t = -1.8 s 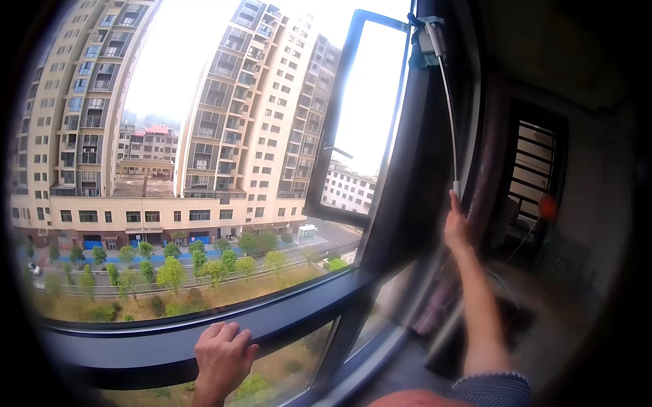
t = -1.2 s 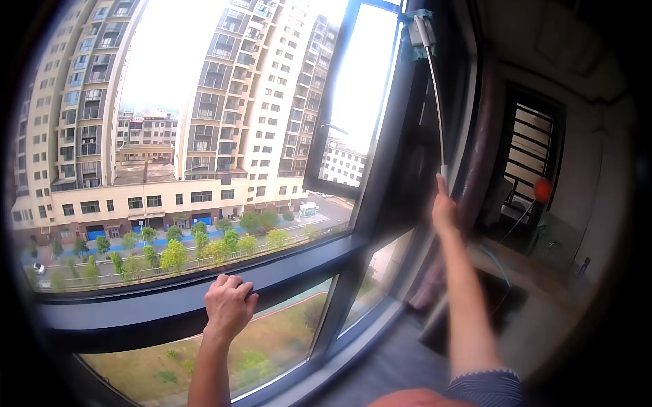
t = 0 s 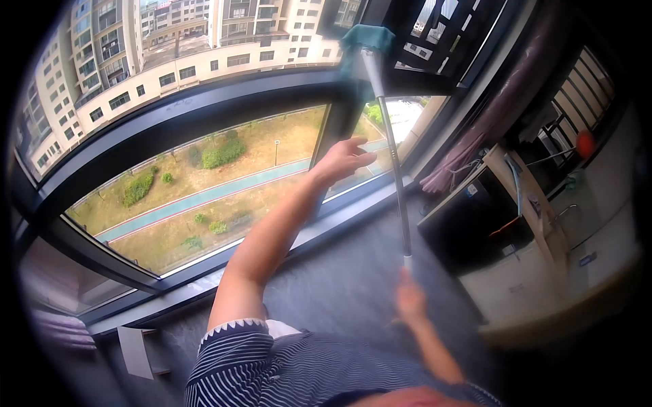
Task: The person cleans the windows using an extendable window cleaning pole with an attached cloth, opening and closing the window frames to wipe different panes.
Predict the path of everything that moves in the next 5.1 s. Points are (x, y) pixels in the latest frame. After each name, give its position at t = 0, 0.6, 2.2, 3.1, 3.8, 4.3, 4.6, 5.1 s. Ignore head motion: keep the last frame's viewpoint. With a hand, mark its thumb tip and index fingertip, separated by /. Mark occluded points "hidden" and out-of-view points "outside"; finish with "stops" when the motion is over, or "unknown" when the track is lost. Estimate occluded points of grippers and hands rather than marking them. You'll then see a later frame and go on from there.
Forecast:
window cleaning pole with teal cloth: (392, 142) (418, 178) hidden (111, 155) (255, 146) (432, 140) (430, 143) (194, 178)
left hand: (375, 156)/(363, 141) (407, 143)/(406, 152) unknown
right hand: (402, 286)/(408, 267) (475, 310)/(469, 277) unknown

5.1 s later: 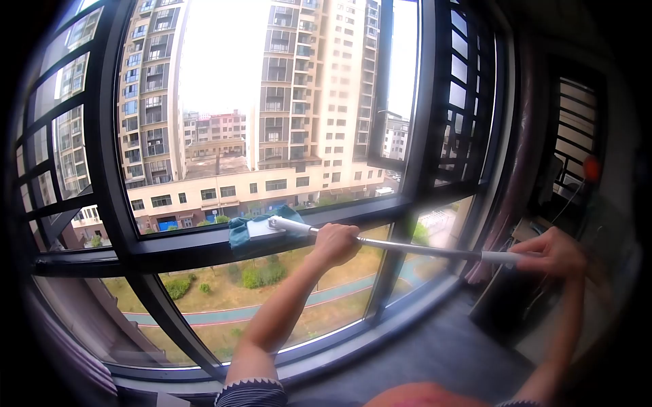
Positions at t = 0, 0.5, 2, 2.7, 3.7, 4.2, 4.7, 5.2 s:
window cleaning pole with teal cloth: (379, 244) (245, 286) (190, 326) (158, 282) (180, 293) (214, 373) (207, 399) (166, 398)
left hand: (357, 243)/(352, 241) (231, 270)/(226, 274) (186, 331)/(183, 319) (140, 313)/(138, 294) (149, 319)/(152, 312) (194, 389)/(195, 388) outside (115, 354)/(117, 350)
right hand: (520, 267)/(514, 253) (410, 342)/(404, 317) outside outside (297, 394)/(303, 392) outside outside outside

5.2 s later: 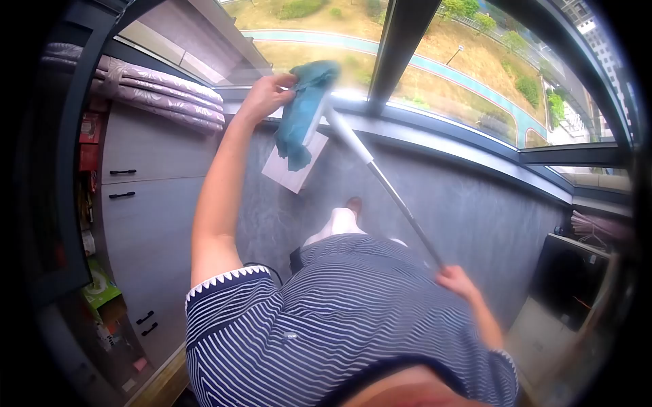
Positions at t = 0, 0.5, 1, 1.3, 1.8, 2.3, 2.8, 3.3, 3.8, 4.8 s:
window cleaning pole with teal cloth: (375, 170) (356, 180) (381, 187) (413, 218) (440, 269) (437, 266) (457, 257) (471, 279) (517, 275) (583, 220)
left hand: (293, 87)/(296, 79) (311, 46)/(308, 42) (328, 83)/(322, 77) (413, 120)/(425, 110) (446, 146)/(458, 131) (475, 160)/(446, 139) (464, 81)/(445, 81) (515, 82)/(496, 80) (593, 261)/(600, 192) (553, 300)/(559, 255)
right hand: (436, 280)/(444, 284) (426, 291)/(434, 294) (433, 293)/(440, 297) (433, 309)/(436, 312) (433, 327)/(435, 330) (441, 323)/(445, 323) (442, 325)/(442, 326) (444, 335)/(445, 337) (440, 320)/(443, 323) (434, 314)/(435, 317)

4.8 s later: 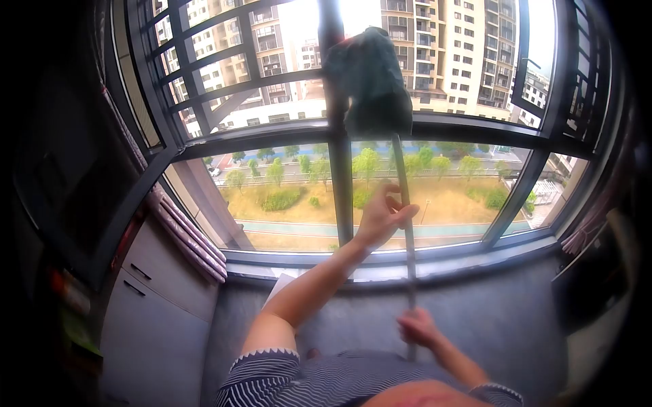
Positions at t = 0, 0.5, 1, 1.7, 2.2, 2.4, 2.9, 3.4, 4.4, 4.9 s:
window cleaning pole with teal cloth: (401, 173) (377, 139) (359, 42) (361, 6) outside outside outside outside outside outside
left hand: (417, 207)/(403, 194) (382, 147)/(381, 127) (318, 166)/(323, 161) (258, 187)/(261, 184) (243, 130)/(244, 127) (250, 129)/(251, 126) (250, 132)/(250, 131) (249, 132)/(250, 133) (246, 132)/(247, 131) (259, 122)/(261, 121)
right hand: (399, 319)/(403, 324) (359, 280)/(353, 292) (377, 151)/(382, 149) (367, 114)/(375, 109) outside outside outside outside (387, 68)/(389, 55) (378, 73)/(377, 50)

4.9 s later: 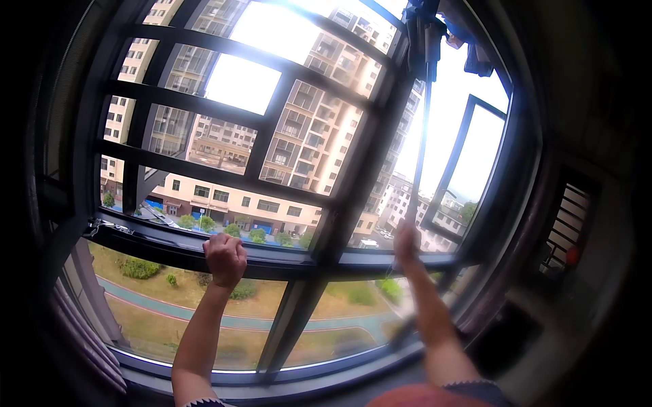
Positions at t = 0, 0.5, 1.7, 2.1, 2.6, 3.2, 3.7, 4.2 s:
window cleaning pole with teal cloth: (425, 122) (414, 155) (341, 302) (346, 293) (325, 297) (348, 268) (372, 223) (422, 122)
left hand: (242, 245)/(243, 243) (414, 197)/(402, 179) (364, 344)/(350, 329) (375, 322)/(366, 314) (348, 331)/(341, 324) (360, 310)/(353, 300) (384, 269)/(372, 255) (264, 253)/(266, 242)
right hand: (399, 226)/(413, 207) (387, 256)/(406, 234) (357, 386)/(359, 369) (368, 397)/(358, 387) (341, 403)/(344, 405) (339, 394)/(342, 396) (361, 357)/(351, 361) (403, 219)/(383, 230)

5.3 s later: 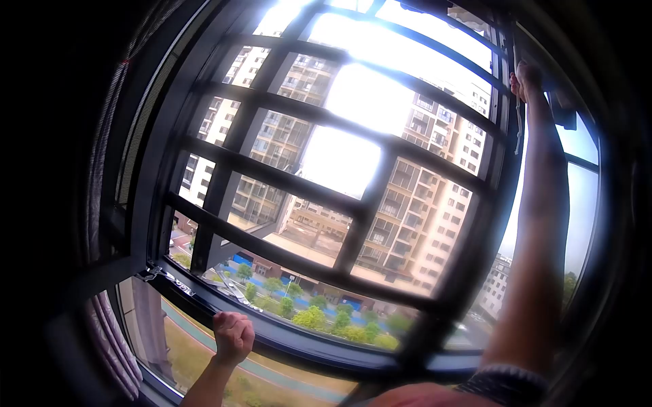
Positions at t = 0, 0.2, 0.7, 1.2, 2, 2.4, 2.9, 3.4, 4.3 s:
window cleaning pole with teal cloth: (514, 46) (506, 40) (466, 12) outside outside outside (351, 2) (389, 27) (406, 85)
right hand: (521, 61)/(521, 56) (510, 45)/(512, 37) (466, 21)/(473, 12) outside (358, 9)/(352, 13) (365, 29)/(365, 35) (394, 56)/(392, 56) (452, 99)/(442, 89) (505, 191)/(484, 170)

